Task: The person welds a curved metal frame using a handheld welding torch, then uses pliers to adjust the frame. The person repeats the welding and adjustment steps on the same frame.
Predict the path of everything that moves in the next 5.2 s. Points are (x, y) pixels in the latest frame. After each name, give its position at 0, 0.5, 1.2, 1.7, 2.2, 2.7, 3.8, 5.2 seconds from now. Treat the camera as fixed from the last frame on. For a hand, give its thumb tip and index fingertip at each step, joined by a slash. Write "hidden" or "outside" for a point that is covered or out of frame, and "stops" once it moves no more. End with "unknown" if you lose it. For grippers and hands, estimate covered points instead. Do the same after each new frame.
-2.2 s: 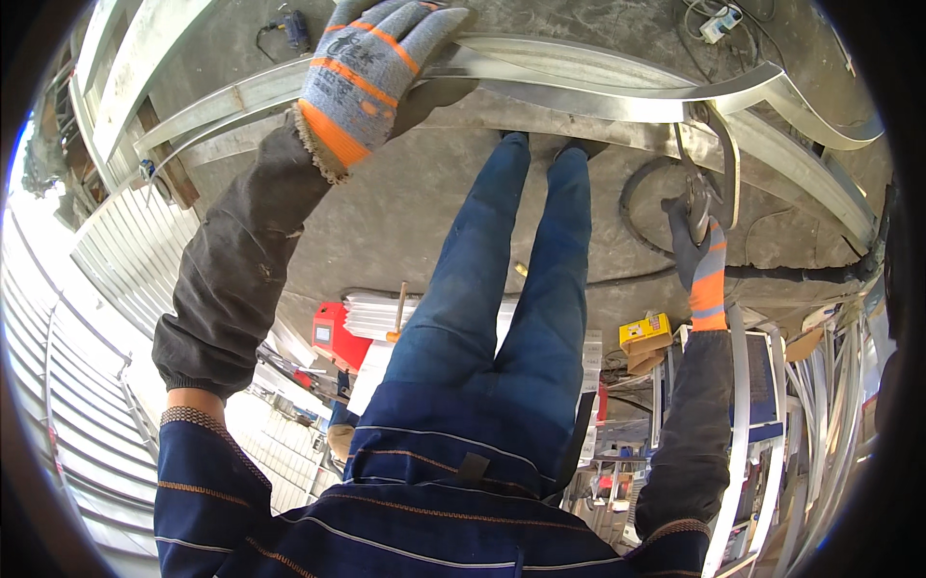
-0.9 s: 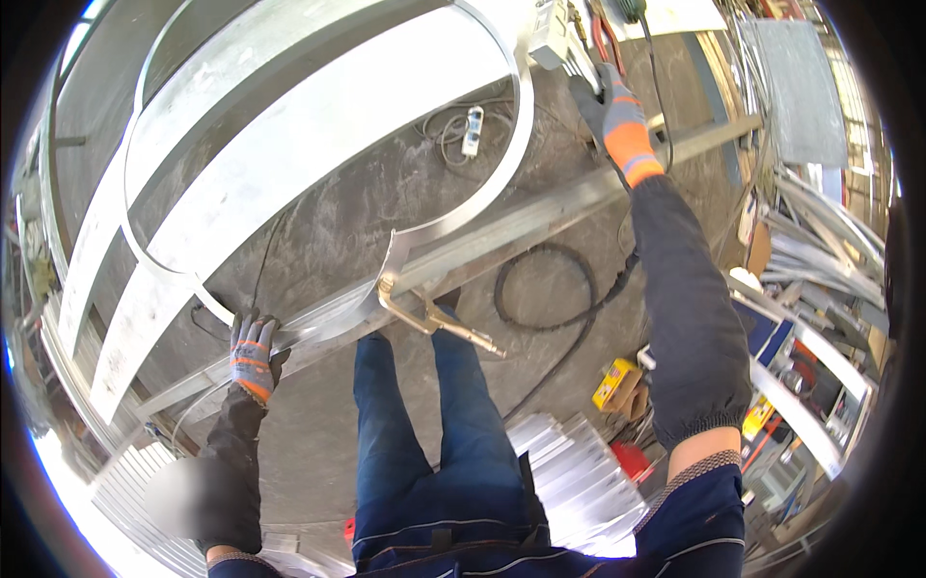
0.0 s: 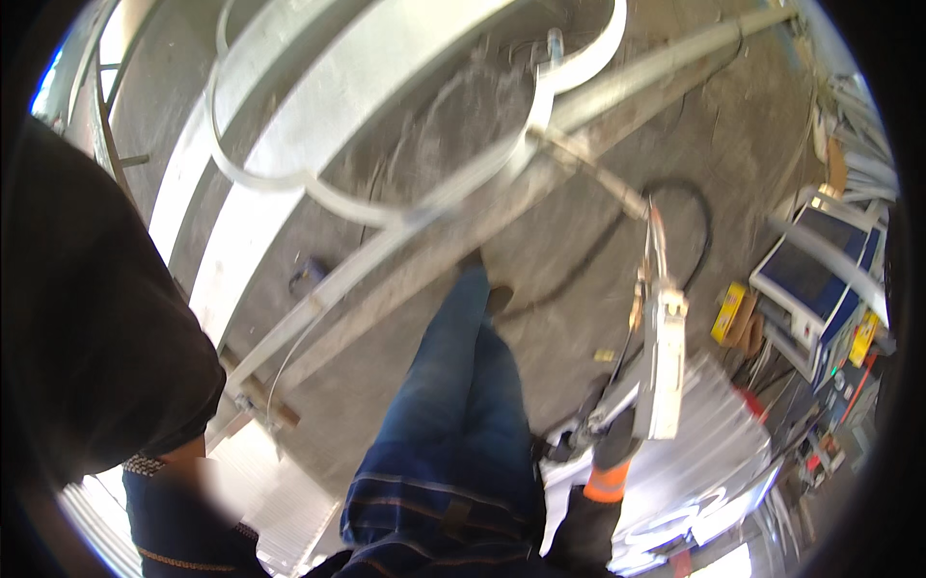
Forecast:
scalloped curved metal frame: (538, 108) (538, 108) (372, 206) (353, 197) stops
handheld welding torch: (660, 354) (710, 392) (622, 295) (518, 329) (516, 336) (527, 341) (512, 329) (517, 322)
right hand: (628, 403)/(613, 380) (647, 431)/(628, 401) (605, 390)/(586, 318) (496, 386)/(474, 331) (486, 396)/(452, 342) (504, 389)/(424, 374) (486, 378)/(437, 330) (493, 380)/(436, 332)

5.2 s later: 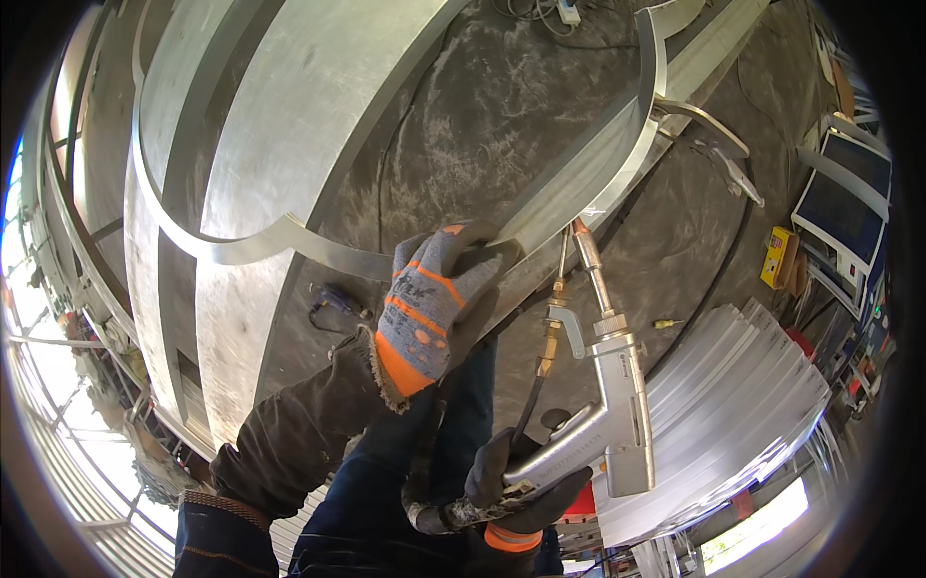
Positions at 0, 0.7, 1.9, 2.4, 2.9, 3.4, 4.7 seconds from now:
scalloped curved metal frame: (352, 262) (346, 259) (336, 254) (333, 256) (332, 255) (338, 252) (323, 247)
handheld welding torch: (615, 405) (604, 429) (591, 405) (581, 397) (586, 450) (566, 438) (550, 424)
left hand: (478, 294)/(501, 248) (464, 295)/(483, 258) (450, 271)/(467, 248) (454, 267)/(469, 244) (459, 264)/(468, 243) (450, 294)/(470, 246) (445, 266)/(464, 241)
right hand: (589, 470)/(510, 424) (579, 475)/(511, 433) (588, 473)/(484, 436) (584, 468)/(473, 453) (571, 501)/(471, 478) (542, 490)/(475, 453) (537, 473)/(446, 452)

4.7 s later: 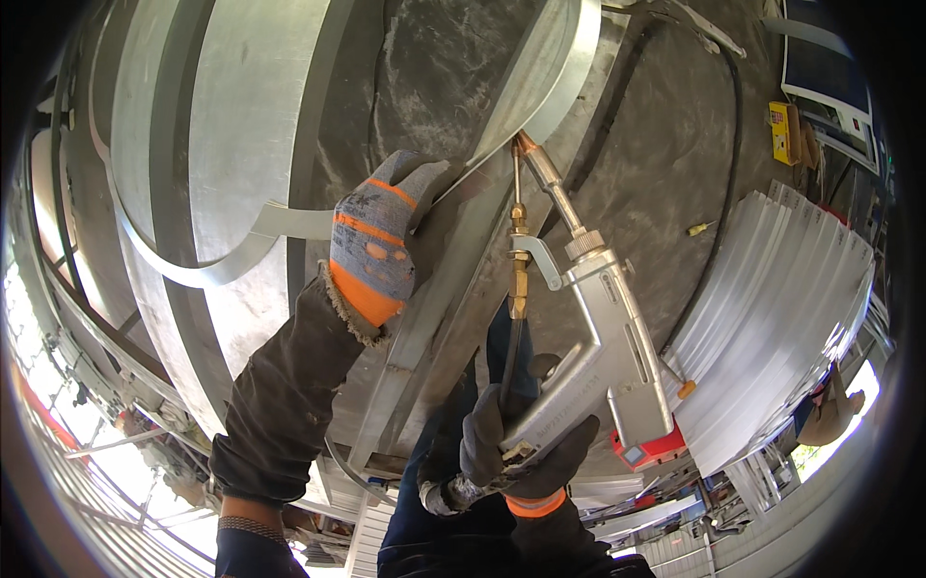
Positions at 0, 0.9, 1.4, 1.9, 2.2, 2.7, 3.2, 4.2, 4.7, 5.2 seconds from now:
scalloped curved metal frame: (307, 223) (301, 223) (314, 230) (322, 232) (324, 232) (307, 231) (304, 235) (294, 230) (355, 261) (343, 271)
handheld welding torch: (608, 340) (598, 353) (623, 367) (618, 365) (621, 363) (611, 364) (597, 359) (625, 392) (629, 395) (616, 384)
left hand: (437, 202)/(447, 169) (438, 202)/(432, 168) (442, 237)/(434, 184) (441, 243)/(451, 187) (441, 250)/(456, 193) (431, 219)/(449, 181) (426, 224)/(449, 184) (429, 248)/(418, 189) (456, 257)/(442, 207) (449, 287)/(438, 227)
right hand: (611, 403)/(501, 406) (609, 437)/(489, 423) (618, 431)/(551, 376) (625, 435)/(516, 426) (623, 428)/(511, 427) (615, 426)/(491, 441) (596, 427)/(522, 371) (617, 462)/(507, 461) (622, 465)/(520, 461) (620, 445)/(518, 443)

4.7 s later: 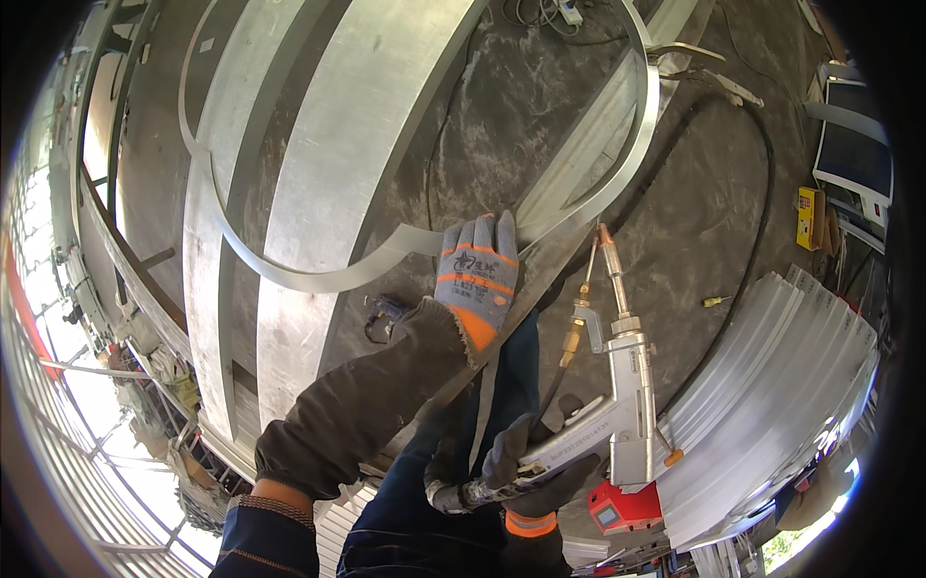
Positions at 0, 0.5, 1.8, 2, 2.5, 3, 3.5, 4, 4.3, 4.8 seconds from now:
scalloped curved metal frame: (415, 240) (407, 243) (412, 243) (415, 241) (415, 242) (402, 246) (395, 253) (355, 279) (355, 283) (333, 286)
handheld welding torch: (627, 397) (615, 393) (615, 386) (612, 389) (610, 390) (623, 407) (609, 395) (600, 393) stops
left hand: (500, 258)/(498, 214) (491, 277)/(494, 226) (501, 274)/(517, 240) (501, 274)/(519, 242) (497, 262)/(519, 238) (482, 276)/(492, 228) (477, 287)/(497, 238) (472, 272)/(491, 231) (473, 260)/(491, 230) (482, 250)/(490, 232)
right hand: (612, 462)/(518, 447) (610, 453)/(518, 433) (609, 447)/(516, 425) (609, 444)/(506, 444) (609, 449)/(517, 431) (613, 466)/(538, 422) (598, 458)/(526, 423) (593, 453)/(502, 428) (595, 444)/(497, 430) (585, 447)/(501, 398)

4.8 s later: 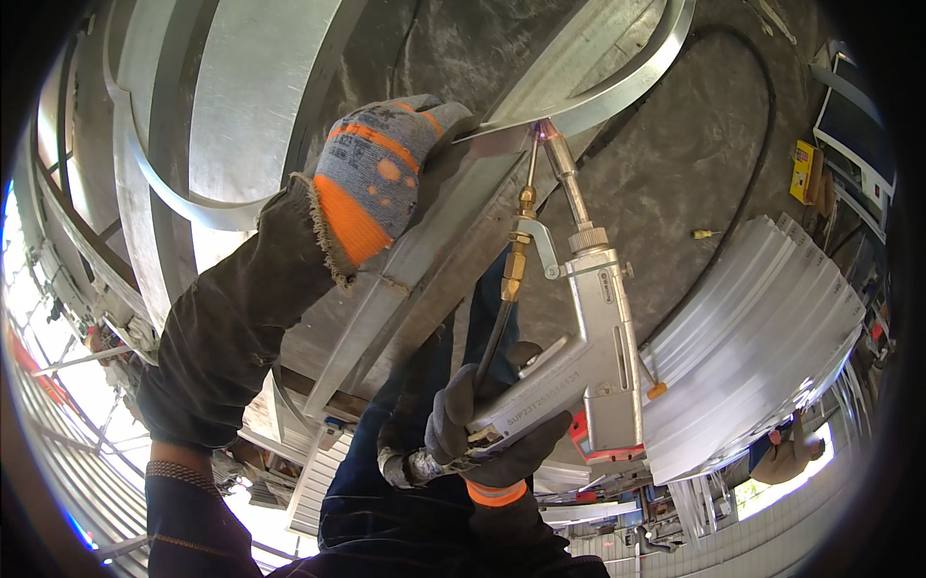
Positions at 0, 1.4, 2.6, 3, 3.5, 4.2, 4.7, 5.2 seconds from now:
scalloped curved metal frame: (253, 215) (312, 234) (295, 243) (297, 244) (294, 246) (344, 58) outside outside
handheld welding torch: (600, 340) (624, 376) (604, 369) (594, 359) (569, 359) (716, 463) (770, 441) hidden
left hand: (447, 151)/(458, 128) (444, 203)/(450, 140) (450, 213)/(475, 160) (451, 212)/(469, 156) (444, 199)/(472, 155) (412, 175)/(432, 134) (430, 200)/(431, 160) (478, 234)/(461, 225)
right hand: (587, 412)/(478, 349) (611, 439)/(503, 422) (598, 426)/(487, 428) (593, 426)/(474, 419) (572, 421)/(473, 399) (669, 496)/(684, 479) (762, 414)/(756, 416) unknown

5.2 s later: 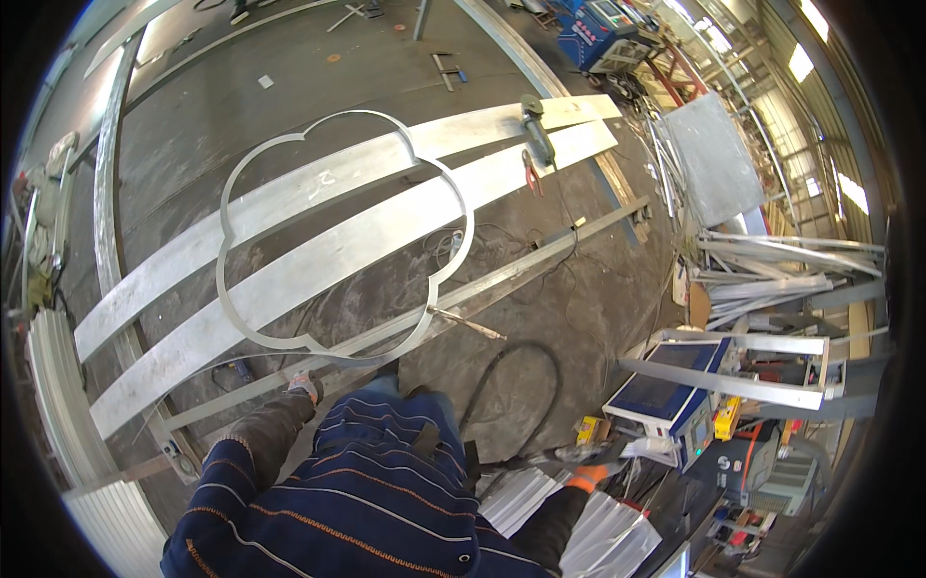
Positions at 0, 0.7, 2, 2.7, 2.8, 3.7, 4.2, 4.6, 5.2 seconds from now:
scalloped curved metal frame: (344, 238) (344, 238) (333, 250) (343, 250) (345, 251) (351, 282) (334, 290) (338, 311) (340, 325)
handheld welding torch: (608, 457) (536, 152) (484, 173) stops
locking clamp pliers: (466, 322) (466, 322) (472, 325) (467, 326) (468, 328) (460, 337) (429, 358) (425, 351) (422, 353)
left hand: (316, 385)/(311, 379) (372, 462)/(368, 460) (322, 370)/(327, 355) (316, 362)/(322, 353) (317, 363)/(321, 354) (327, 373)/(321, 356) (350, 361)/(342, 344) (357, 353)/(347, 335) (354, 354)/(351, 338)
right hand: (627, 436)/(628, 435) (531, 180)/(538, 173) (488, 342)/(493, 330) (484, 341)/(488, 331) (488, 342)/(490, 332) (464, 366)/(460, 359) (446, 379)/(437, 361) (433, 378)/(430, 365) (425, 377)/(427, 367)

